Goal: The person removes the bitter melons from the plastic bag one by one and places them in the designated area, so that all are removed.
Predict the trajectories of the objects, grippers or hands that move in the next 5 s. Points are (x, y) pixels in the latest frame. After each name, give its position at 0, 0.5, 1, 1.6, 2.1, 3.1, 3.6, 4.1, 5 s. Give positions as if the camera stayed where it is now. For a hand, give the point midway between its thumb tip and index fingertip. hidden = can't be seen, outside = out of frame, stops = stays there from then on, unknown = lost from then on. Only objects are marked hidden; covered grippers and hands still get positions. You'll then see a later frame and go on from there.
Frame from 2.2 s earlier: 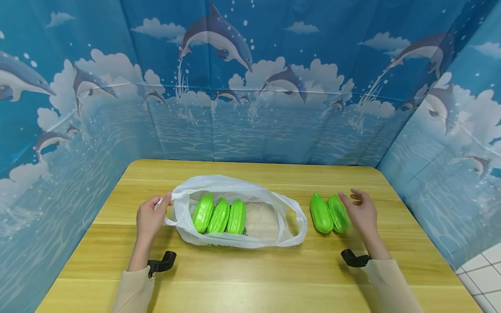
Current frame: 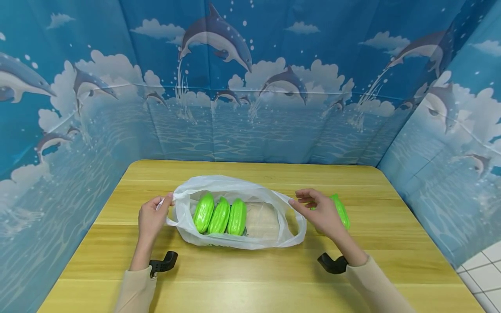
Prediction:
right hand: (301, 198) (287, 202) (274, 203) (262, 209) (257, 209) (249, 209) stops

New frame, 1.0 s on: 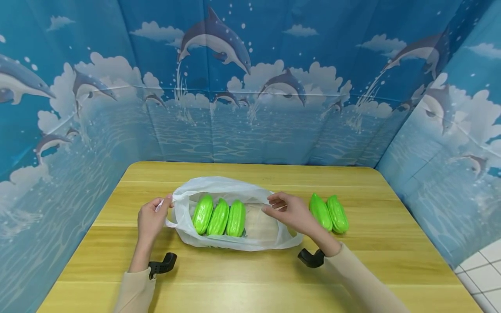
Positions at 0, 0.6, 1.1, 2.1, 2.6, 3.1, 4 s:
right hand: (273, 204) (261, 210) (256, 210) (248, 210) stops

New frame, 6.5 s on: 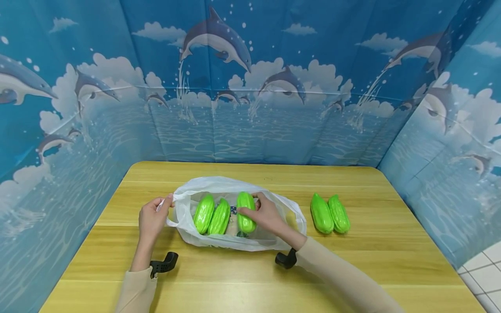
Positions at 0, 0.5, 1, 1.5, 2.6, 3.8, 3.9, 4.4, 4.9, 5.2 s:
green bitter melon: (247, 213) (252, 207) (263, 200) (276, 193) (303, 187) (335, 189) (337, 190) (346, 195) (352, 199) (354, 201)
right hand: (252, 203) (258, 198) (270, 194) (284, 187) (312, 179) (345, 184) (348, 184) (355, 189) (361, 193) (364, 196)

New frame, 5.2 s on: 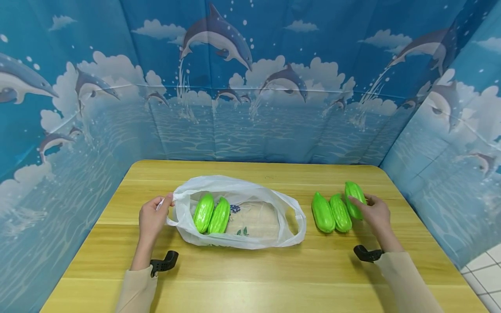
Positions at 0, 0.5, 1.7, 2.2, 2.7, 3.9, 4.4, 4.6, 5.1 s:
green bitter melon: (355, 200) (356, 204) (353, 209) stops
right hand: (365, 196) (368, 199) (364, 203) (364, 205) (364, 205) (360, 183) (343, 179) (335, 179) (312, 184)

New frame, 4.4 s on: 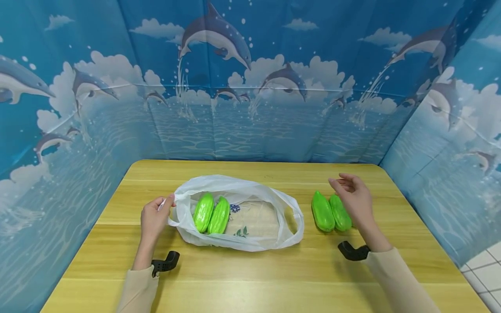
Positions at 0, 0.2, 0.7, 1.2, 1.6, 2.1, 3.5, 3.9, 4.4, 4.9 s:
right hand: (343, 178) (335, 179) (312, 183) (292, 193) (279, 197) (268, 201) (242, 206) (237, 208) (231, 204) (229, 203)

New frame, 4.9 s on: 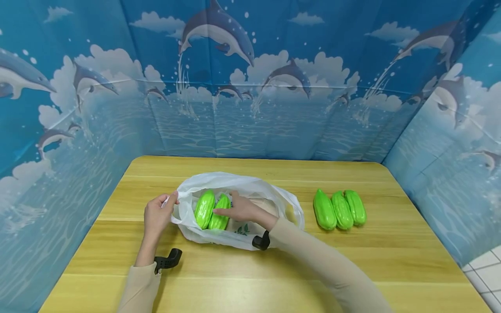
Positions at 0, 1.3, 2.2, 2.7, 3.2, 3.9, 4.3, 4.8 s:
green bitter melon: (220, 213) (220, 214) (224, 213) (227, 214) (230, 213) (234, 210) (238, 207) (244, 202)
right hand: (230, 200) (229, 201) (231, 205) (234, 203) (237, 202) (241, 197) (245, 194) (250, 189)

